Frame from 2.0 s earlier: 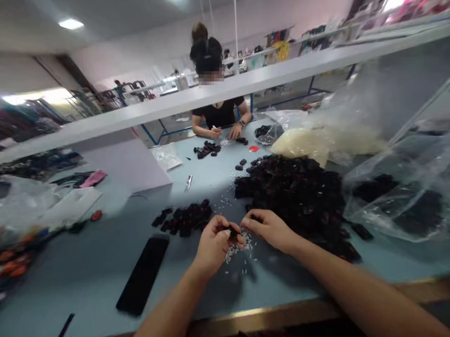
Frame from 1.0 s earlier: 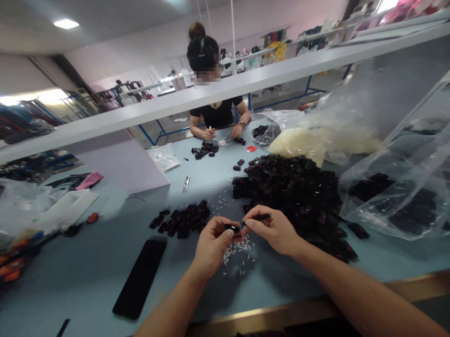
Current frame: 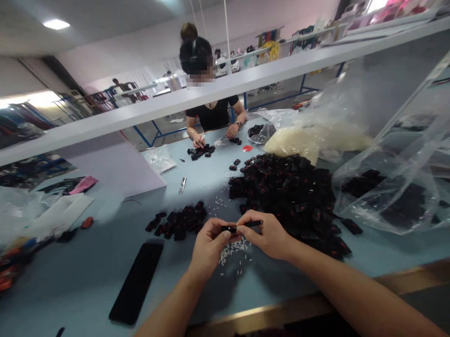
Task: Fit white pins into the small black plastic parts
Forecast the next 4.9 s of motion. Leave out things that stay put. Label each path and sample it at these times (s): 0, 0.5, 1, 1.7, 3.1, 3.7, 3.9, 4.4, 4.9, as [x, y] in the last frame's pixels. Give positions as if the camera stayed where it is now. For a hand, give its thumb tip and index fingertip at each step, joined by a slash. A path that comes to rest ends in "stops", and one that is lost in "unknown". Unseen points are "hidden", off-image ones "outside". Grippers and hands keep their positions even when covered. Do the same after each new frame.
thin black hand tool: [252, 224] [253, 221] [252, 221] [251, 229] [251, 208] [254, 204] [255, 205] [248, 214] hidden
left hand: [230, 232]/[227, 227] [229, 231]/[226, 226] [229, 231]/[226, 226] [230, 231]/[227, 226] [224, 221]/[222, 218] [198, 213]/[199, 211] [204, 218]/[203, 214] [202, 218]/[203, 212] [206, 218]/[207, 208]
right hand: [240, 227]/[237, 229] [240, 224]/[238, 226] [240, 224]/[238, 226] [239, 230]/[236, 233] [244, 206]/[241, 205] [247, 204]/[244, 201] [249, 199]/[242, 202] [246, 215]/[238, 214] [246, 231]/[246, 231]

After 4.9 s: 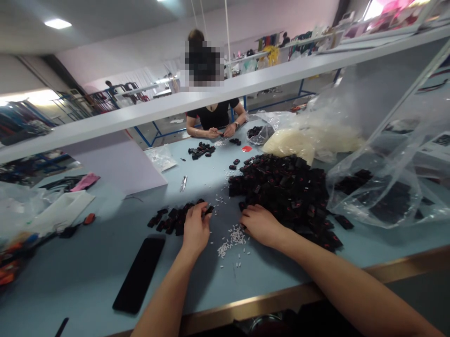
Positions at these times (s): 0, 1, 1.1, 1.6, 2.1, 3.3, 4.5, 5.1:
thin black hand tool: hidden hidden hidden [229, 205] [232, 221] hidden hidden [238, 214]
small black plastic part: [208, 210] [215, 217] [213, 218] [213, 215] [215, 221] [215, 220] hidden [219, 217]
left hand: [207, 214]/[208, 205] [221, 217]/[219, 210] [222, 216]/[219, 211] [215, 212]/[214, 207] [216, 214]/[218, 212] [215, 216]/[218, 213] [221, 214]/[221, 222] [220, 218]/[220, 210]
right hand: [245, 226]/[245, 226] [245, 220]/[238, 218] [246, 219]/[237, 216] [223, 206]/[216, 206] [226, 214]/[224, 218] [223, 219]/[222, 221] [227, 218]/[224, 223] [227, 212]/[225, 215]

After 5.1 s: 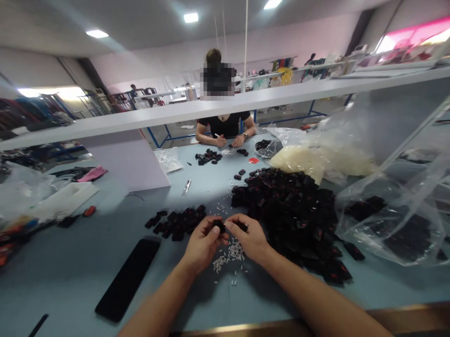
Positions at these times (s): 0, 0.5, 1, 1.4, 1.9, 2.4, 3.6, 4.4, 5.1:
right hand: [228, 222]/[226, 226] [227, 224]/[225, 227] [226, 226]/[227, 228] [226, 226]/[228, 230] [225, 225]/[229, 229] [225, 228]/[229, 229] [235, 225]/[230, 227] [239, 230]/[234, 227] [226, 222]/[227, 227]

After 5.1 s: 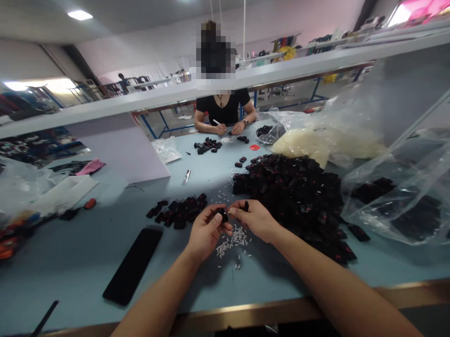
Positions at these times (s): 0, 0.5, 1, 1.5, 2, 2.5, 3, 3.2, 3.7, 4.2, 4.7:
right hand: [227, 209]/[229, 215] [227, 211]/[228, 216] [226, 214]/[230, 217] [227, 214]/[232, 219] [227, 214]/[230, 218] [243, 193]/[242, 207] [236, 205]/[235, 208] stops

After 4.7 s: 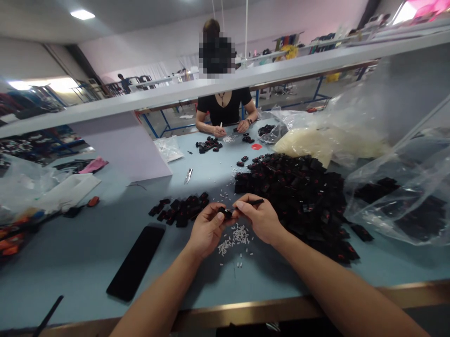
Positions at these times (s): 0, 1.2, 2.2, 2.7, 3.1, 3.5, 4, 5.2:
thin black hand tool: [252, 204] [250, 207] [240, 212] [261, 190] [255, 192] [247, 204] hidden [248, 206]
small black plastic part: hidden hidden hidden hidden hidden hidden [211, 210] [226, 214]
left hand: [225, 213]/[224, 207] [227, 215]/[226, 209] [224, 210]/[223, 206] [220, 204]/[221, 206] unknown
right hand: [237, 202]/[236, 207] [234, 206]/[234, 211] [229, 214]/[229, 214] [248, 187]/[248, 190] [249, 185]/[244, 188] [237, 200]/[232, 202] [236, 225]/[235, 228] [232, 208]/[232, 208]

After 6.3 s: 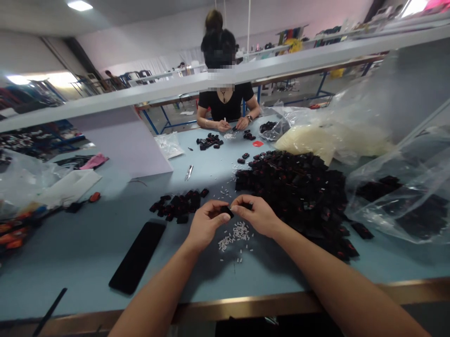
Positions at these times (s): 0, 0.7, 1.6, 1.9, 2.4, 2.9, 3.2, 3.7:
left hand: [230, 215]/[227, 206] [232, 216]/[229, 208] [223, 207]/[222, 199] [222, 206]/[222, 200] [224, 207]/[223, 201] [227, 211]/[226, 204] stops
right hand: [232, 206]/[232, 210] [232, 210]/[233, 211] [238, 194]/[237, 206] [242, 220]/[238, 222] [240, 223]/[238, 224] [234, 207]/[236, 211] stops

